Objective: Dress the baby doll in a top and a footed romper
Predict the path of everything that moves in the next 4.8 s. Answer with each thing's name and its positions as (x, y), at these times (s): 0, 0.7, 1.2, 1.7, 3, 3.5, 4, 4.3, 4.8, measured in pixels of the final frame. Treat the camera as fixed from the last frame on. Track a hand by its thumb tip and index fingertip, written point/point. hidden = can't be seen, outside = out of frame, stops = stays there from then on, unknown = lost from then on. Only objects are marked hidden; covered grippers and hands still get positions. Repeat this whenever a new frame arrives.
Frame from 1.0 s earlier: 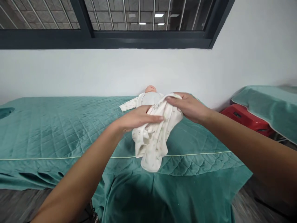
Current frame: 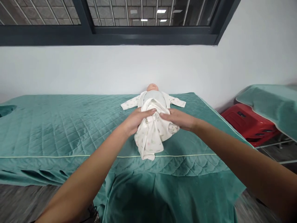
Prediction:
white patterned baby pants: (153, 128) (157, 126) (156, 132) (157, 143) (156, 126) (157, 123) (155, 124) (153, 121) (154, 120)
left hand: (157, 110)/(159, 109) (153, 111)/(158, 110) (160, 115)/(162, 118) (162, 128)/(161, 128) (161, 108)/(160, 107) (158, 106)/(158, 104) (154, 107)/(154, 103) (152, 103)/(151, 102) (155, 106)/(155, 103)
right hand: (158, 114)/(153, 115) (164, 102)/(158, 104) (164, 116)/(162, 117) (164, 128)/(163, 127) (167, 113)/(167, 113) (167, 109)/(167, 111) (167, 109)/(168, 109) (154, 105)/(155, 104) (153, 101)/(155, 105)

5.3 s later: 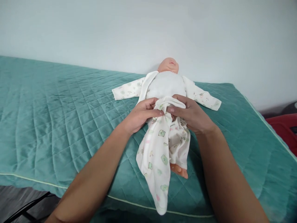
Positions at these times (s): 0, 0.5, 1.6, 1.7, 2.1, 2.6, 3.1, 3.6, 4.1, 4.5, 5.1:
white patterned baby pants: (162, 145) (163, 143) (163, 142) (163, 142) (165, 139) (165, 136) (167, 134) (168, 135) (165, 143) (163, 153) (161, 151)
left hand: (166, 113)/(166, 107) (165, 108)/(164, 104) (162, 102)/(166, 105) (162, 102)/(165, 104) (169, 122)/(170, 115) (163, 103)/(167, 104) (169, 112)/(172, 110) (167, 114)/(169, 115) (156, 136)/(163, 141) (151, 177)/(152, 159) (149, 172)/(152, 162)
right hand: (166, 109)/(170, 109) (165, 110)/(166, 109) (161, 123)/(157, 114) (161, 127)/(158, 119) (166, 107)/(165, 105) (163, 119)/(158, 111) (167, 111)/(162, 103) (167, 113)/(160, 106) (156, 129)/(160, 125) (163, 139)/(159, 134) (163, 145)/(162, 142)

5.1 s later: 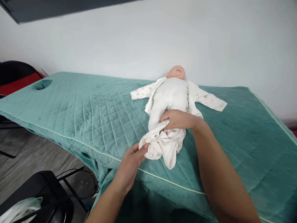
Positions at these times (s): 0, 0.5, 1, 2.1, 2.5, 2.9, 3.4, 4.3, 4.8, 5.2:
white patterned baby pants: (164, 142) (164, 136) (158, 129) (162, 127) (164, 127) (163, 127) (164, 132) stops
white long-sleeved baby top: (153, 92) (153, 92) (153, 92) (153, 92) (153, 92) (153, 92) (153, 92) (156, 90) (152, 90) (147, 92)
left hand: (149, 141)/(153, 140) (148, 125)/(151, 126) (149, 108)/(150, 110) (147, 124)/(147, 122) (148, 124)/(149, 120) (144, 110)/(144, 108) (156, 90)/(157, 93) (159, 93)/(157, 91) (154, 89)/(154, 92) (142, 94)/(139, 94)
right hand: (163, 130)/(163, 129) (160, 128)/(164, 124) (160, 121)/(158, 119) (159, 110)/(163, 113) (160, 111)/(163, 113) (165, 105)/(162, 105) (194, 97)/(198, 97) (189, 99)/(197, 97) (191, 100)/(197, 100) (204, 99)/(212, 99)

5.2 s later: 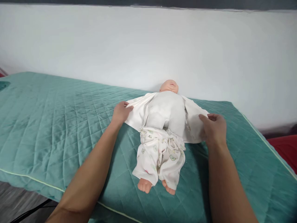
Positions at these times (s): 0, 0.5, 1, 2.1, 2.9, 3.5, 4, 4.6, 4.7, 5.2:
white patterned baby pants: (160, 156) (160, 156) (160, 157) (161, 149) (162, 145) (164, 146) (164, 144) stops
white long-sleeved baby top: (140, 109) (136, 104) stops
left hand: (132, 107)/(130, 106) (145, 110)/(144, 108) (155, 140)/(154, 136) (155, 115)/(150, 117) (147, 109)/(144, 113) (148, 119)/(147, 117) (147, 113)/(149, 110) (151, 117)/(154, 109) (151, 116)/(155, 109) (149, 119)/(153, 111)
right hand: (200, 116)/(207, 116) (186, 114)/(186, 114) (164, 128)/(170, 135) (179, 122)/(178, 117) (186, 117)/(187, 113) (182, 118)/(185, 115) (183, 121)/(185, 120) (180, 121)/(185, 119) (180, 120)/(185, 119) (182, 123)/(184, 119)

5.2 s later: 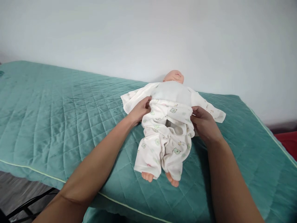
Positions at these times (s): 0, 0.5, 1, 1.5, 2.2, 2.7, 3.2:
left hand: (153, 112)/(157, 103) (154, 110)/(157, 105) (153, 109)/(156, 106) (153, 104)/(157, 102) (161, 99)/(157, 100) (158, 94)/(156, 95) (153, 103)/(153, 98)
right hand: (187, 117)/(189, 112) (183, 117)/(189, 113) (184, 115)/(189, 113) (184, 114)/(188, 110) (182, 108)/(186, 111) (188, 97)/(191, 103) (186, 108)/(188, 107)

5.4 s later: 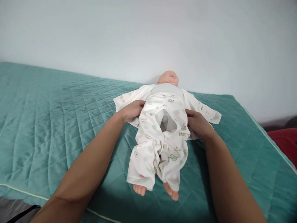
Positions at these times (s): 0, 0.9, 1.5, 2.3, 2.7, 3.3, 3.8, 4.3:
left hand: (149, 109)/(151, 107) (155, 110)/(157, 107) (155, 108)/(156, 107) (156, 106)/(156, 107) (154, 105)/(157, 107) unknown
right hand: (178, 118)/(177, 117) (179, 115)/(182, 111) (179, 113)/(181, 109) (179, 109)/(177, 108) (178, 110)/(179, 109) (181, 111)/(177, 109) (184, 109)/(182, 106) (181, 103)/(182, 102)

